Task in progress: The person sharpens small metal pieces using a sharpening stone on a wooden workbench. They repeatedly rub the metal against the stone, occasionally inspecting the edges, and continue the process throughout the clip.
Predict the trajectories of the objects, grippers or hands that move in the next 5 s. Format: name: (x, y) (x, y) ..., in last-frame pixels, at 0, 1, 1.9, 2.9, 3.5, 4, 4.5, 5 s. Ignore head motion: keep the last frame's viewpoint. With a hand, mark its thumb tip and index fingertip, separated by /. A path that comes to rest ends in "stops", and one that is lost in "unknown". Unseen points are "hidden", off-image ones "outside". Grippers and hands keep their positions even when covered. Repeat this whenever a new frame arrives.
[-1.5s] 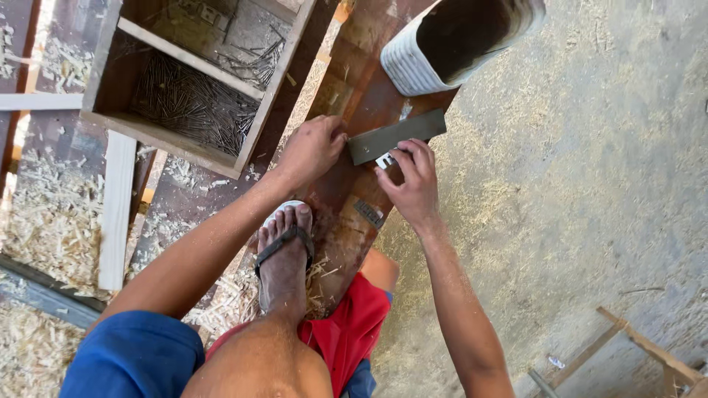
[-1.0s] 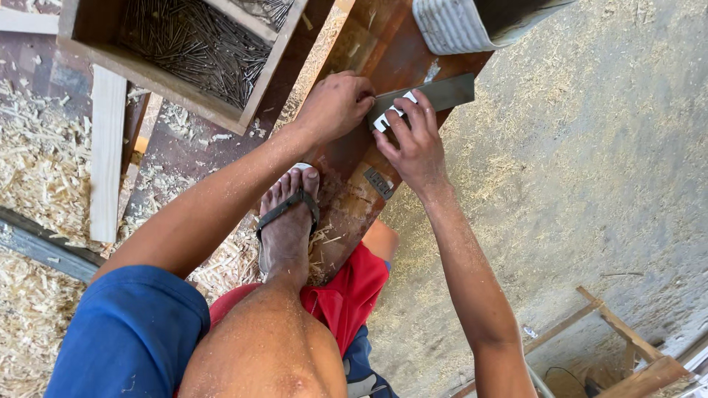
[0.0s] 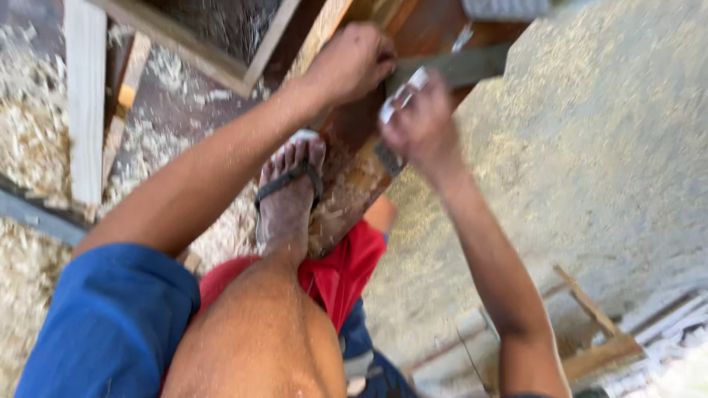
slotted metal planer blade: (403, 95) (419, 73) (442, 64) (458, 199) (498, 244) (509, 280) (513, 289) (481, 273)
slotted metal planer blade: (389, 159) (389, 159) (389, 159) (419, 152) (494, 256) (503, 291) (519, 296) (524, 299)
left hand: (389, 73)/(387, 65) (389, 69)/(387, 65) (394, 58)/(390, 52) (393, 143)/(402, 132) (457, 243)/(461, 234) (452, 286)/(474, 265) (465, 277)/(485, 266) (472, 275)/(496, 269)
right hand: (394, 109)/(402, 97) (401, 108)/(411, 88) (415, 86)/(425, 70) (484, 206)/(464, 196) (493, 242)/(484, 223) (500, 277)/(490, 262) (505, 294)/(493, 272) (512, 272)/(482, 258)

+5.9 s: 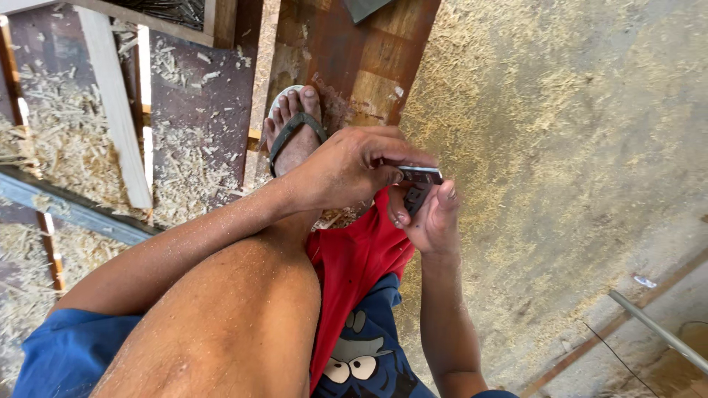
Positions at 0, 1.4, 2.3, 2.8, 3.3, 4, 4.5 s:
slotted metal planer blade: (416, 197) (262, 76) (261, 77) (257, 80) (269, 77) hidden hidden
slotted metal planer blade: (419, 174) outside outside outside (378, 8) (368, 27) (367, 17)
left hand: (396, 173)/(435, 161) (268, 82)/(273, 54) (268, 86)/(272, 55) stops
right hand: (459, 183)/(399, 168) (376, 33)/outside (373, 46)/(371, 7) (378, 53)/(379, 20) (379, 50)/(386, 13) (380, 37)/outside (381, 26)/outside

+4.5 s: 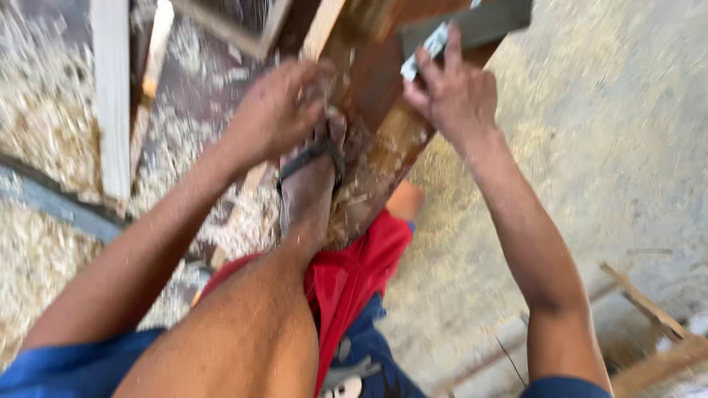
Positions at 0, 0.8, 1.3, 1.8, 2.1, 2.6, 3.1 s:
slotted metal planer blade: hidden (562, 246) outside outside (615, 210) (637, 175) outside
slotted metal planer blade: (426, 51) (508, 277) outside outside (601, 245) hidden hidden
dark gray sharpening stone: (467, 27) (467, 27) (467, 27) (467, 27) (467, 27) (462, 58) (420, 164)
left hand: (321, 96)/(330, 64) (532, 235)/(588, 218) (630, 392)/outside outside (619, 108)/(649, 72) (463, 76)/(453, 34) (427, 187)/(408, 164)
right hand: (430, 60)/(438, 22) (580, 267)/(542, 228) outside/(655, 394) outside (642, 226)/(610, 206) (655, 163)/(625, 166) outside

